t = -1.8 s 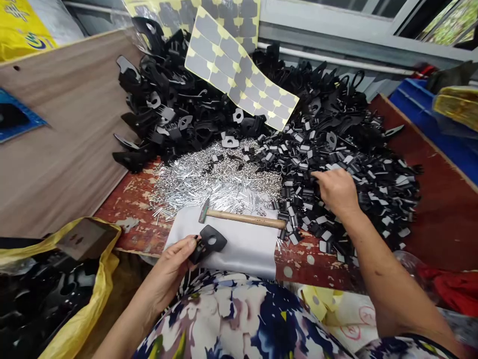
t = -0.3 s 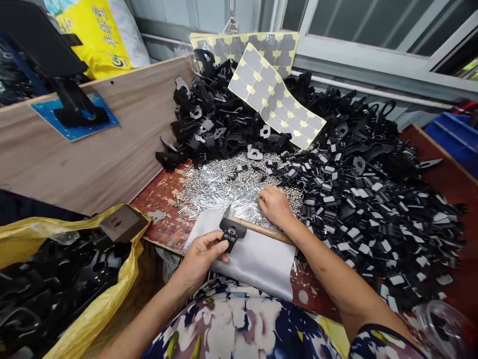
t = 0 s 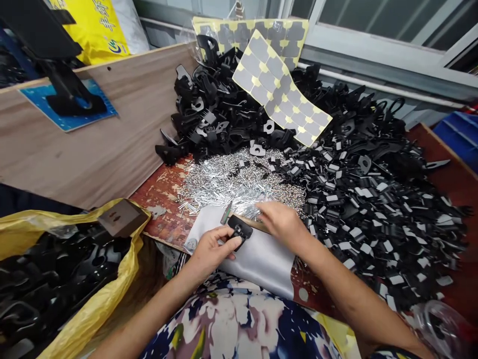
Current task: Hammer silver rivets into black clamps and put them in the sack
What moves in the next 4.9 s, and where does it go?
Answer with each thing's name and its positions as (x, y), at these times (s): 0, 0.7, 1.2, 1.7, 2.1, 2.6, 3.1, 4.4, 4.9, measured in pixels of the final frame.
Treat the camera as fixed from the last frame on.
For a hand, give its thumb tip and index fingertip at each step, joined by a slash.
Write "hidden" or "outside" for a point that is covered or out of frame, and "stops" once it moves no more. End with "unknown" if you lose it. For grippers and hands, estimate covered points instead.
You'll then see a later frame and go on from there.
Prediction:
wooden-handled hammer: (254, 224) (254, 224) (254, 224) (254, 224) (254, 224) (252, 226) (252, 230) (254, 235) (254, 235)
black clamp plate with gray pad: (240, 228) (241, 234) (230, 222) (229, 223) (227, 224) (194, 257) (208, 260) (233, 247) hidden
small black clip piece: (238, 233) (233, 239) (222, 234) (226, 235) hidden hidden hidden hidden hidden
left hand: (244, 239)/(239, 245) (237, 236)/(227, 248) (221, 218)/(228, 228) (223, 221)/(227, 228) (228, 224)/(221, 235) (192, 255)/(199, 248) (203, 252)/(214, 254) (216, 239)/(219, 231) (220, 234)/(221, 237)
right hand: (261, 214)/(253, 211) (259, 197)/(260, 203) (243, 227)/(231, 225) (235, 233)/(226, 236) (222, 239)/(222, 246) (252, 235)/(255, 232) (267, 240)/(266, 232) (244, 262)/(246, 264) (271, 141)/(269, 139)

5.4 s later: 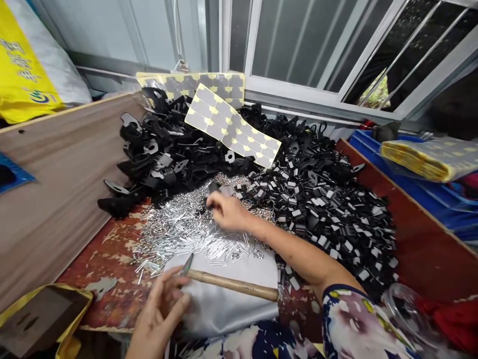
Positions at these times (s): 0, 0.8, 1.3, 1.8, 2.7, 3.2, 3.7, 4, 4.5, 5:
black clamp plate with gray pad: (222, 192) (184, 254) (177, 266) (161, 265) (181, 284) (231, 281) (221, 287) (204, 286) (203, 279) (211, 287)
black clamp plate with gray pad: hidden (191, 229) (203, 227) stops
small black clip piece: hidden hidden (264, 199) (260, 227) (249, 271) (234, 275) (220, 293) (201, 296) (205, 289) (208, 308)
left hand: (190, 289)/(182, 270) (167, 235)/(172, 222) (173, 253)/(167, 235) (161, 259)/(143, 269) (187, 305)/(182, 325) (235, 286)/(235, 289) (224, 297)/(221, 309) (204, 300)/(203, 303) (210, 293)/(206, 298) (219, 307)/(208, 326)
right hand: (215, 214)/(207, 210) (267, 198)/(262, 198) (267, 202)/(264, 200) (267, 228)/(258, 229) (255, 270)/(246, 274) (240, 271)/(229, 270) (227, 297)/(210, 288) (244, 253)/(239, 253) (241, 249)/(244, 251) (241, 273)/(241, 272)

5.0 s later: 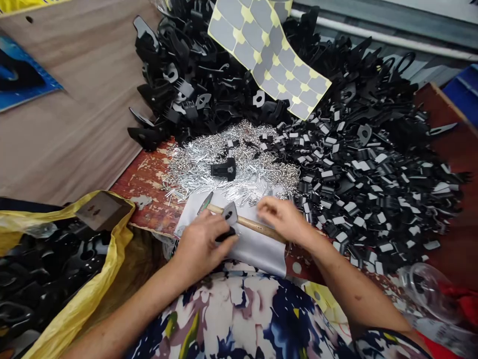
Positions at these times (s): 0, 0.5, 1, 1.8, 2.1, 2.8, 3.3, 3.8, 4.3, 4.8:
wooden-handled hammer: (244, 221) (244, 221) (244, 221) (244, 221) (244, 221) (244, 221) (232, 217) (242, 220) (232, 238) (241, 219)
black clamp plate with gray pad: (228, 219) (221, 216) (212, 213) (204, 214) (205, 213) (206, 211) (195, 246) (189, 250) (191, 257) (195, 255)
small black clip piece: (225, 233) (216, 223) (213, 223) (212, 220) (212, 220) hidden hidden hidden hidden (195, 239)
silver rivet pin: hidden hidden (226, 221) (223, 211) (225, 215) hidden hidden hidden hidden hidden
left hand: (234, 235)/(223, 245) (220, 221)/(214, 230) (212, 205)/(219, 218) (208, 205)/(215, 212) (207, 205)/(214, 212) (212, 210)/(210, 216) (194, 238)/(193, 227) (191, 236)/(203, 237) (187, 236)/(197, 246) (189, 231)/(199, 216)
right hand: (257, 216)/(257, 215) (268, 198)/(261, 198) (236, 216)/(231, 218) (237, 209)/(228, 213) (233, 209)/(227, 201) (205, 226)/(203, 234) (224, 231)/(222, 224) (258, 238)/(244, 222) (252, 249)/(235, 234) (217, 265)/(206, 250)

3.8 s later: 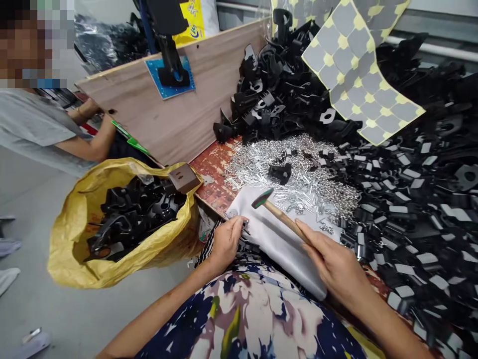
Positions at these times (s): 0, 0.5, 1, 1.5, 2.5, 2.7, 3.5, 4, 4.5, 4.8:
wooden-handled hammer: (288, 222) (276, 236) (293, 221) stops
black clamp plate with gray pad: (243, 228) (243, 236) (257, 232) hidden hidden hidden (159, 195) stops
black clamp plate with gray pad: (280, 174) (280, 174) (280, 174) (280, 174) (265, 227) (262, 223) (287, 223) (288, 223) (283, 224) (274, 216)
small black clip piece: hidden hidden hidden hidden hidden hidden (301, 221) (300, 223) (294, 227) (281, 220)
left hand: (241, 219)/(248, 225) (239, 218)/(242, 231) (250, 212)/(255, 204) (164, 202)/(157, 180) (276, 220)/(271, 221) (272, 222)/(267, 221) (303, 230)/(298, 232) (308, 229)/(305, 233) (298, 229)/(292, 237) (286, 222)/(278, 224)
right hand: (307, 245)/(296, 223) (296, 253)/(284, 231) (267, 252)/(261, 233) (299, 173)/(286, 159) (401, 215)/(382, 205) (412, 222)/(395, 220) (310, 224)/(302, 219) (308, 224)/(297, 216) (299, 238)/(290, 219) (328, 219)/(327, 223)

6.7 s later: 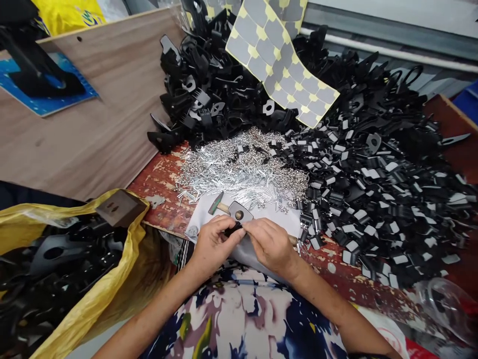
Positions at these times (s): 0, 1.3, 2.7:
small black clip piece: (234, 229) (222, 229) hidden
left hand: (244, 230)/(240, 238) (226, 224)/(220, 233) (225, 214)/(224, 224)
right hand: (252, 234)/(239, 228) (265, 210)/(266, 217) (229, 227)/(227, 234)

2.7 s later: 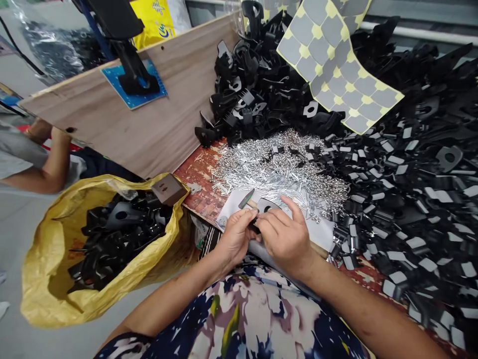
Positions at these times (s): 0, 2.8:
right hand: (264, 224)/(259, 231) (340, 87)/(362, 53)

